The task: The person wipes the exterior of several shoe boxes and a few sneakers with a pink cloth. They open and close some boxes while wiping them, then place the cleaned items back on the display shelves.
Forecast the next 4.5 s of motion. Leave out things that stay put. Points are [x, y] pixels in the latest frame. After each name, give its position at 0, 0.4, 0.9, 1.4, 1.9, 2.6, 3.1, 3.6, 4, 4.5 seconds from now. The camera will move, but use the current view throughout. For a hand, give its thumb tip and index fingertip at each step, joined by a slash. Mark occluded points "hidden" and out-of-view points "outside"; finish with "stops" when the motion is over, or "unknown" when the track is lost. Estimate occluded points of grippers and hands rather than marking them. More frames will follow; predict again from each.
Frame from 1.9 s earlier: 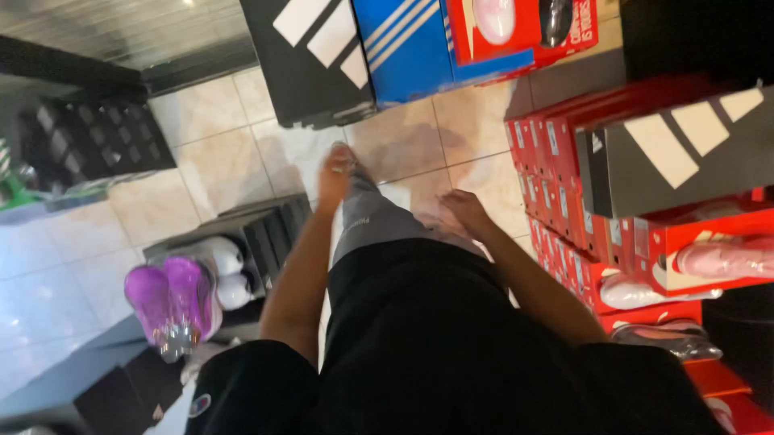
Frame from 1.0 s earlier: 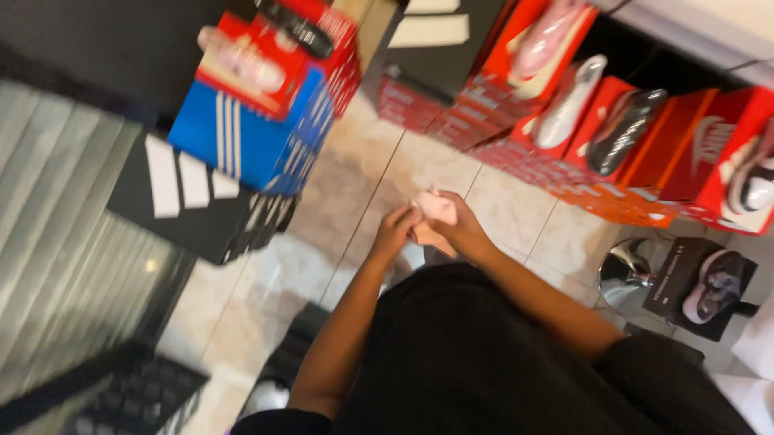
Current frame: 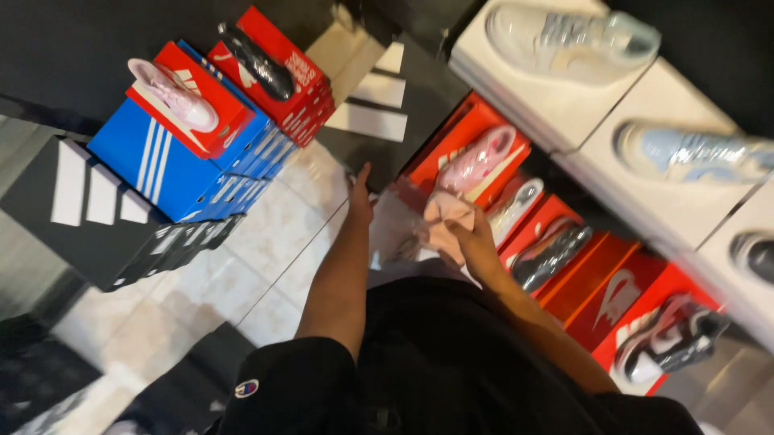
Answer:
pink cloth: [446, 222] [410, 185] [237, 262] [210, 305] [225, 330] [338, 232] [312, 248] [232, 262] [166, 266] [110, 274]
black Adidas shoe box: [377, 109] [304, 179] [257, 327] [207, 384] [257, 339] [268, 323] [169, 322] [63, 256] [53, 218] [43, 217]
left hand: [369, 156]/[346, 170] [306, 222]/[275, 212] [271, 343]/[244, 318] [249, 389]/[217, 361] [260, 373]/[229, 350] [267, 369]/[229, 359] [93, 421]/[56, 399] outside outside [71, 259]/[67, 255]
right hand: [444, 223]/[455, 203] [411, 199]/[423, 165] [240, 292]/[207, 275] [198, 316]/[212, 305] [229, 359]/[208, 363] [313, 241]/[311, 227] [263, 232]/[292, 224] [201, 240]/[221, 263] [143, 242]/[156, 265] [95, 245]/[96, 257]

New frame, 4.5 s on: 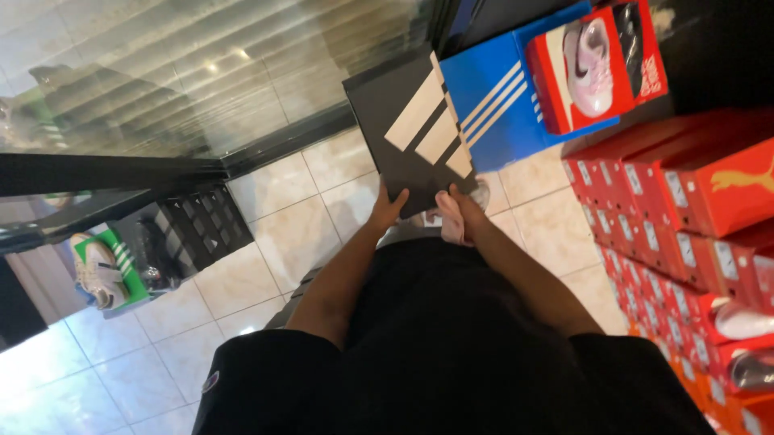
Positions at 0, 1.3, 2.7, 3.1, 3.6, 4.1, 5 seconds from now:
pink cloth: [450, 216] [487, 246] [718, 373] [713, 376] [760, 398] outside outside
black Adidas shoe box: [409, 133] [407, 126] [428, 124] stops
white sneaker in plastic wrap: [744, 320] [744, 320] [744, 320] [744, 320] [744, 320] [761, 301] outside
left hand: [411, 182]/[383, 168] [401, 182]/[378, 171] [705, 373]/[713, 362] [713, 366]/[709, 366] [728, 339]/[726, 331] [762, 319]/[756, 285] outside
right hand: [453, 185]/[439, 193] [489, 219]/[487, 220] [745, 377]/[762, 370] [753, 386]/[763, 387] outside/[772, 387] outside outside

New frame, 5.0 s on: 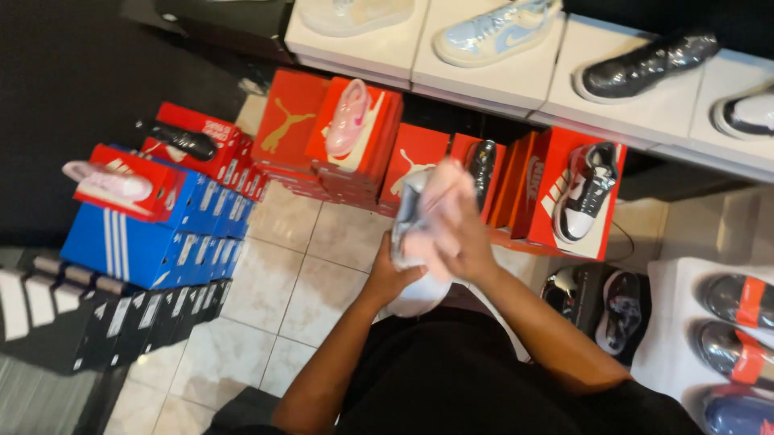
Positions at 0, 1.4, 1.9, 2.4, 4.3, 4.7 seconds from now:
pink cloth: [438, 215] [427, 338] outside outside outside outside
white sneaker in plastic wrap: [417, 244] outside outside outside outside outside
left hand: [428, 271]/[409, 233] outside/[376, 411] outside outside outside outside
right hand: [437, 240]/[429, 207] [464, 385]/[436, 356] outside outside outside outside

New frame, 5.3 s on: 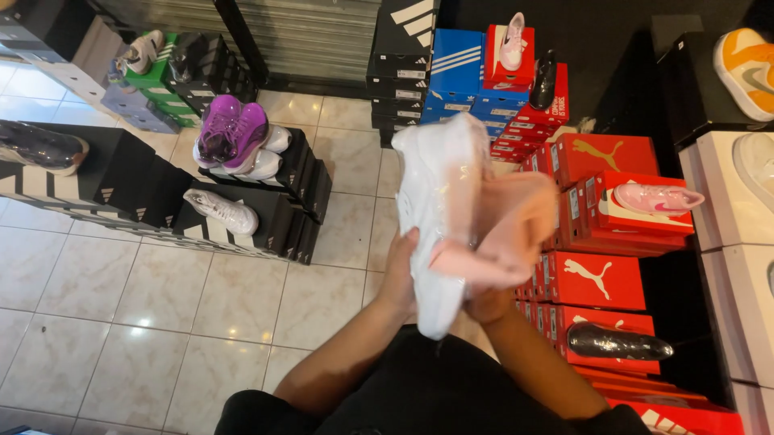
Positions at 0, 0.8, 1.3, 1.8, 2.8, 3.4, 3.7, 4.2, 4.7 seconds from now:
pink cloth: [504, 232] [539, 222] [439, 119] [434, 28] [429, 12] [328, 33] [291, 103] [288, 103] [367, 13]
white sneaker in plastic wrap: [440, 220] [501, 176] [401, 77] [407, 4] stops
plastic-wrapped pair of purple sneakers: [230, 134] [230, 134] [230, 134] [230, 134] [230, 134] [230, 134] [236, 123] [253, 128] [329, 53]
left hand: [416, 226]/[438, 220] [514, 213]/[466, 166] [408, 80]/[386, 76] [411, 12]/[394, 4] [405, 10]/[391, 2] [287, 64]/[281, 62] [222, 120]/[201, 125] [212, 122]/[215, 136] [285, 72]/[301, 78]
right hand: [441, 251]/[434, 226] [529, 231]/[526, 194] [434, 104]/[442, 93] [429, 15]/[434, 10] [422, 7]/[422, 5] [326, 31]/[316, 29] [278, 91]/[277, 90] [276, 90]/[286, 95] [357, 22]/[369, 14]

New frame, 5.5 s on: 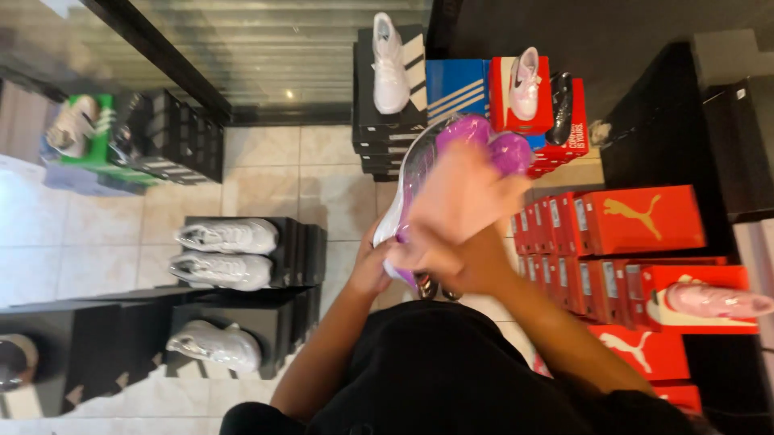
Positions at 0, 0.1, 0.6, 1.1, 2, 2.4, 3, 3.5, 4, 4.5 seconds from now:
pink cloth: [460, 203] [485, 169] [367, 236] [251, 268] [232, 228] [313, 300] [572, 287] [584, 323] [543, 201] [486, 209]
plastic-wrapped pair of purple sneakers: [445, 199] [424, 217] [356, 217] [248, 220] [235, 297] [272, 263] [472, 261] [500, 296] [412, 287] [364, 256]
left hand: [392, 240]/[395, 208] [376, 248]/[383, 214] [290, 269]/[303, 245] [200, 293]/[208, 253] [194, 351]/[199, 313] [221, 331]/[230, 295] [381, 350]/[390, 287] [458, 416]/[441, 370] [282, 374]/[314, 321] [219, 348]/[249, 305]
right hand: [440, 259]/[427, 231] [454, 229]/[454, 193] [355, 306]/[345, 262] [252, 342]/[227, 305] [233, 292]/[215, 250] [312, 353]/[294, 333] [500, 294]/[502, 259] [519, 366]/[509, 329] [460, 307]/[448, 281] [378, 329]/[367, 316]

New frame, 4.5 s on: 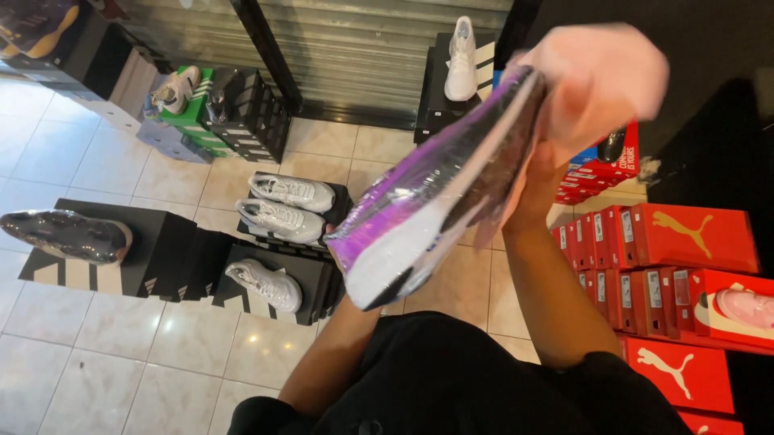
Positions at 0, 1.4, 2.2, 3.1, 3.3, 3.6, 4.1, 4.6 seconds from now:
pink cloth: [587, 91] [614, 111] [502, 226] [582, 326] [617, 348] [729, 400] [738, 404] outside
plastic-wrapped pair of purple sneakers: [435, 193] [446, 187] [449, 165] [514, 267] [553, 277] [674, 280] outside [708, 344]
left hand: [300, 248]/[331, 217] [315, 262]/[355, 227] [341, 240]/[385, 202] [462, 200]/[503, 224] [508, 227]/[532, 241] [631, 240]/[642, 233] [698, 261]/[756, 257] [724, 188]/[753, 247]
right hand: [467, 208]/[459, 197] [499, 212]/[500, 198] [486, 234]/[469, 210] [580, 289]/[557, 278] [630, 336]/[612, 325] [676, 389]/[656, 369] outside/[755, 379] outside/[764, 418]

